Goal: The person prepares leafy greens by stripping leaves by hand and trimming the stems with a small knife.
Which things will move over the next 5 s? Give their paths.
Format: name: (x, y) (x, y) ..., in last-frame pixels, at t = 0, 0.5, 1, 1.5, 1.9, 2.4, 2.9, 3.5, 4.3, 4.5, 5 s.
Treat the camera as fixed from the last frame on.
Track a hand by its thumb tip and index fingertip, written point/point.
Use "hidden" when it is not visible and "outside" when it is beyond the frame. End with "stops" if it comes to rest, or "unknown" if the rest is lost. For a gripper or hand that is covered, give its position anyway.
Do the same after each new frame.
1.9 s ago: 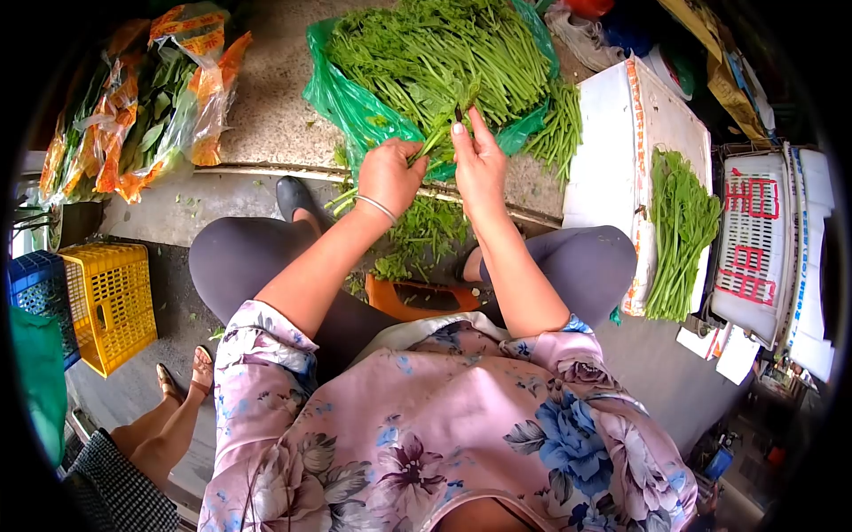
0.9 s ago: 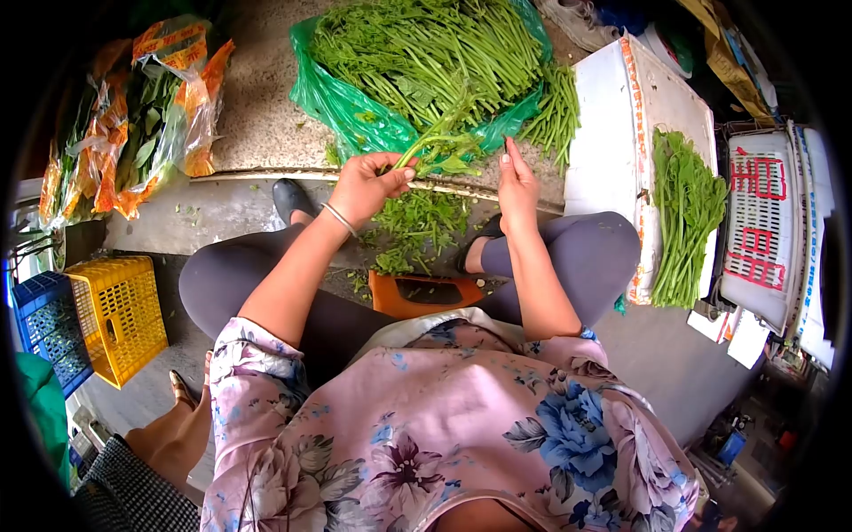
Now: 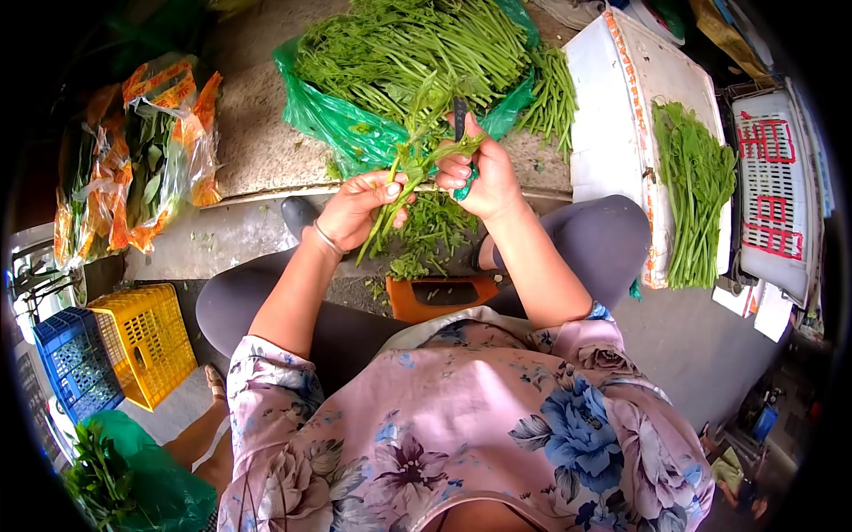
small green-handled knife: (461, 137) (453, 160) (446, 182) (439, 202) (444, 194) (422, 199) (476, 186) (482, 177) (489, 167) (482, 170) (460, 179)
bunch of leafy green stems: (410, 166) (392, 156) (395, 161) (375, 146) (383, 133) (370, 143) (380, 133) (382, 134) (350, 128) (349, 125) (342, 131)
left hand: (394, 187)/(405, 181) (379, 168)/(391, 166) (385, 168)/(396, 163) (360, 129)/(368, 123) (366, 124)/(382, 115) (356, 123)/(362, 117) (387, 128)/(398, 124) (407, 139)/(408, 135) (390, 130)/(386, 129) (386, 129)/(380, 128) (373, 127)/(368, 125)
right hand: (477, 119)/(454, 126) (501, 139)/(507, 124) (475, 128)/(478, 113) (428, 195)/(419, 185) (424, 194)/(416, 194) (401, 201)/(398, 198) (461, 182)/(441, 187) (432, 175)/(435, 169) (465, 168)/(464, 171) (445, 174)/(451, 159) (469, 182)/(475, 171)

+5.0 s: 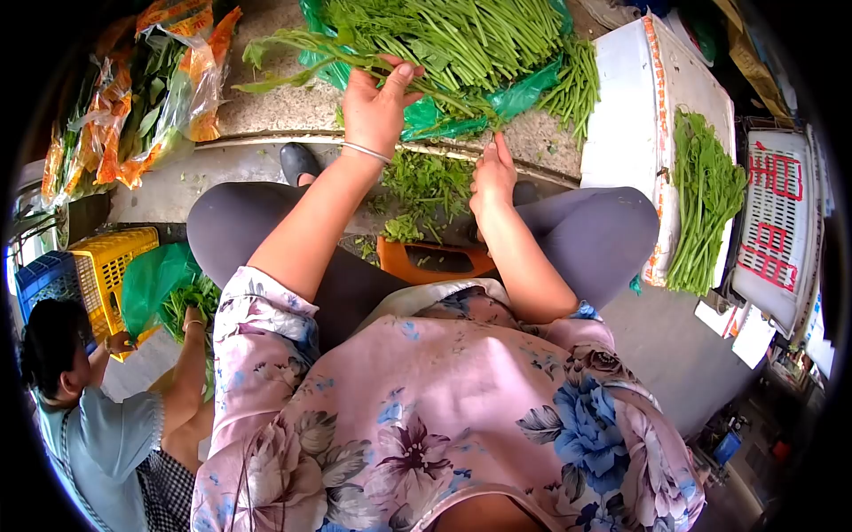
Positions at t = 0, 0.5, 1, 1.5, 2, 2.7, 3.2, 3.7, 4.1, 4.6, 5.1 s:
small green-handled knife: (484, 139) (459, 144) (454, 211) (470, 137) (452, 148) (464, 162) (528, 149) (512, 129) (471, 139) (424, 152) hidden
bunch of leafy green stems: (373, 66) (383, 79) (359, 70) (397, 79) (400, 95) (419, 80) (521, 57) hidden hidden hidden hidden
left hand: (406, 68)/(401, 66) (392, 73)/(395, 69) (400, 76)/(399, 74) (428, 98)/(425, 91) (426, 113)/(424, 112) (442, 120)/(431, 117) (439, 118)/(425, 106) (426, 178)/(423, 149) (406, 191)/(402, 166) (397, 206)/(399, 178) (359, 187)/(355, 156)
right hand: (488, 146)/(494, 137) (473, 111)/(458, 104) (456, 176)/(447, 174) (450, 129)/(442, 118) (438, 152)/(437, 161) (447, 154)/(445, 161) (532, 118)/(516, 113) (494, 128)/(495, 126) (441, 108)/(445, 102) (427, 159)/(424, 147) (446, 203)/(442, 183)

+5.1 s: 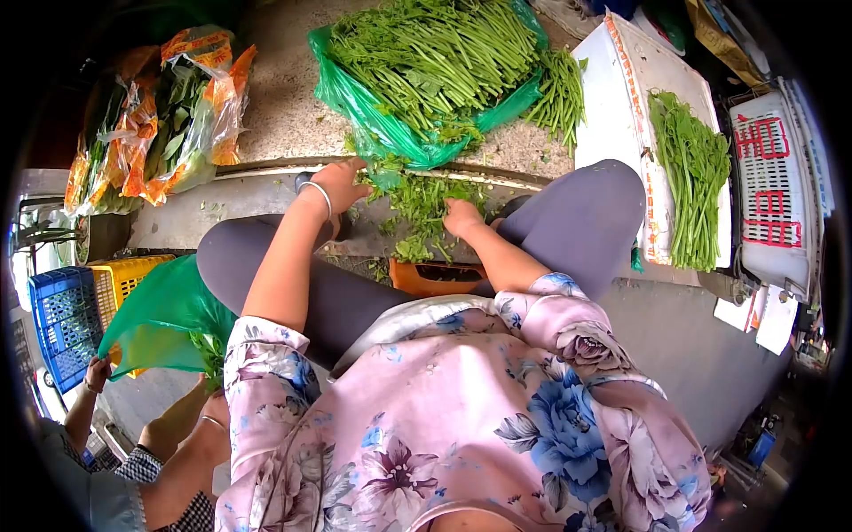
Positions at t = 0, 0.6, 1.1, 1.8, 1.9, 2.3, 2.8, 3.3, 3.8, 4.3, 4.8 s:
small green-handled knife: hidden hidden hidden (449, 95) (449, 46) (446, 22) (397, 108) (391, 114) (385, 119) (379, 125) hidden
single curved green stem: hidden hidden hidden hidden hidden hidden (359, 147) (347, 121) (335, 120) (342, 116) (334, 122)
bunch of leafy green stems: hidden hidden hidden hidden hidden hidden hidden hidden (423, 42) (363, 110) (355, 122)
left hand: (366, 193)/(361, 168) (372, 214)/(371, 180) (362, 180)/(356, 157) (354, 191)/(350, 171) (353, 195)/(348, 176) (381, 135)/(373, 120) (362, 126)/(374, 133) (353, 125)/(360, 131) (347, 118)/(355, 123) (348, 109)/(359, 106) (350, 116)/(354, 109)
right hand: (450, 216)/(445, 199) (459, 172)/(463, 160) (453, 136)/(459, 121) (438, 108)/(444, 103) (438, 50)/(446, 40) (425, 23)/(430, 19) (384, 92)/(378, 96) (426, 88)/(438, 84) (429, 56)/(436, 52) (366, 124)/(364, 128) (373, 116)/(373, 120)

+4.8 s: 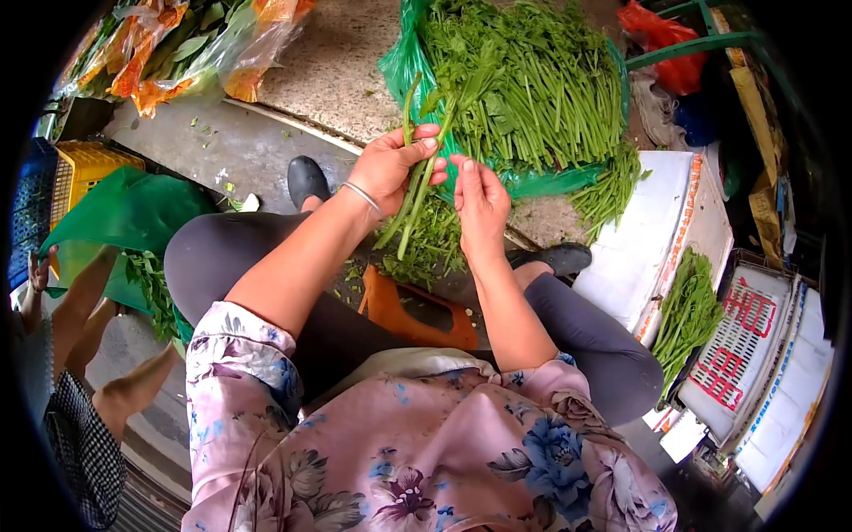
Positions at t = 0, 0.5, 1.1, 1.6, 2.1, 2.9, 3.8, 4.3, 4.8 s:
small green-handled knife: hidden hidden hidden (436, 211) (439, 204) (444, 192) hidden hidden hidden
single curved green stem: (407, 137) (405, 147) (403, 141) (375, 124) (377, 135) hidden (495, 186) (560, 192) hidden
bunch of leafy green stems: (433, 153) (425, 162) (425, 151) (396, 135) (383, 150) (417, 117) hidden hidden hidden
left hand: (432, 144)/(438, 134) (427, 154)/(431, 146) (428, 147)/(429, 141) (393, 117)/(397, 109) (390, 123)/(396, 112) (413, 117)/(416, 102) (508, 182)/(517, 174) (529, 213)/(528, 183) (488, 195)/(482, 182)
right hand: (460, 162)/(454, 162) (452, 131)/(452, 121) (475, 202)/(481, 198) (442, 189)/(416, 192) (394, 235)/(383, 234) (427, 197)/(433, 199) (712, 349)/(717, 342) (588, 162)/(579, 169) (601, 86)/(610, 88)

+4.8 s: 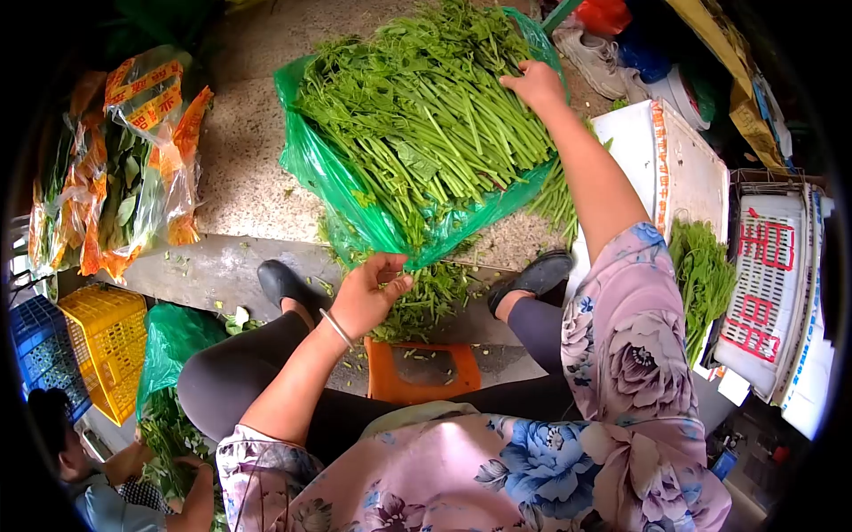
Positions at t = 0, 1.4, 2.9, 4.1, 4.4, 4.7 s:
small green-handled knife: hidden (399, 233) (386, 257) (393, 281) (369, 341) (366, 349)
bunch of leafy green stems: hidden (365, 271) (330, 298) (319, 311) (310, 293) (317, 291)
left hand: (407, 280)/(402, 262) (358, 263)/(359, 255) (334, 298)/(339, 296) (325, 306)/(329, 303) (312, 281)/(318, 277) (323, 273)/(324, 267)
right hand: (511, 76)/(523, 72) (372, 233)/(380, 232) (381, 258)/(378, 253) (391, 290)/(394, 288) (356, 331)/(351, 338) (336, 344)/(341, 352)

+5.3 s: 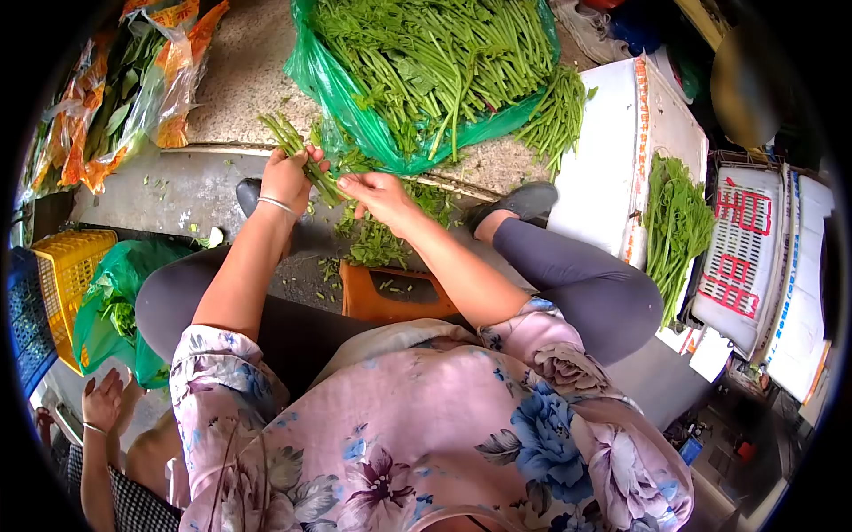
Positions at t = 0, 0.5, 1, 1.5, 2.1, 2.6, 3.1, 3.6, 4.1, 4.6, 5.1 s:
small green-handled knife: hidden hidden hidden hidden (363, 155) (352, 137) (342, 121) (350, 152) (359, 183) (368, 215) (361, 212)
bunch of leafy green stems: (304, 160) (451, 98) hidden hidden hidden hidden hidden hidden hidden hidden hidden
bunch of leafy green stems: hidden hidden (452, 104) (398, 125) (335, 162) (330, 164) (335, 171) (330, 179) (324, 192) (314, 176) (313, 178)
left hand: (304, 149)/(307, 144) (342, 131)/(344, 136) (346, 144)/(346, 143) (346, 136)/(352, 133) (325, 123)/(334, 121) (330, 126)/(333, 128) (337, 133)/(340, 133) (338, 138)/(342, 140) (342, 154)/(343, 160) (307, 131)/(317, 131) (307, 131)/(316, 135)
right hand: (340, 183)/(342, 195) (447, 115)/(443, 129) (454, 99)/(466, 106) (394, 125)/(404, 121) (336, 161)/(341, 158) (361, 139)/(354, 139) (342, 134)/(347, 119) (400, 134)/(396, 131) (398, 153)/(391, 154) (360, 205)/(342, 216) (353, 201)/(336, 215)

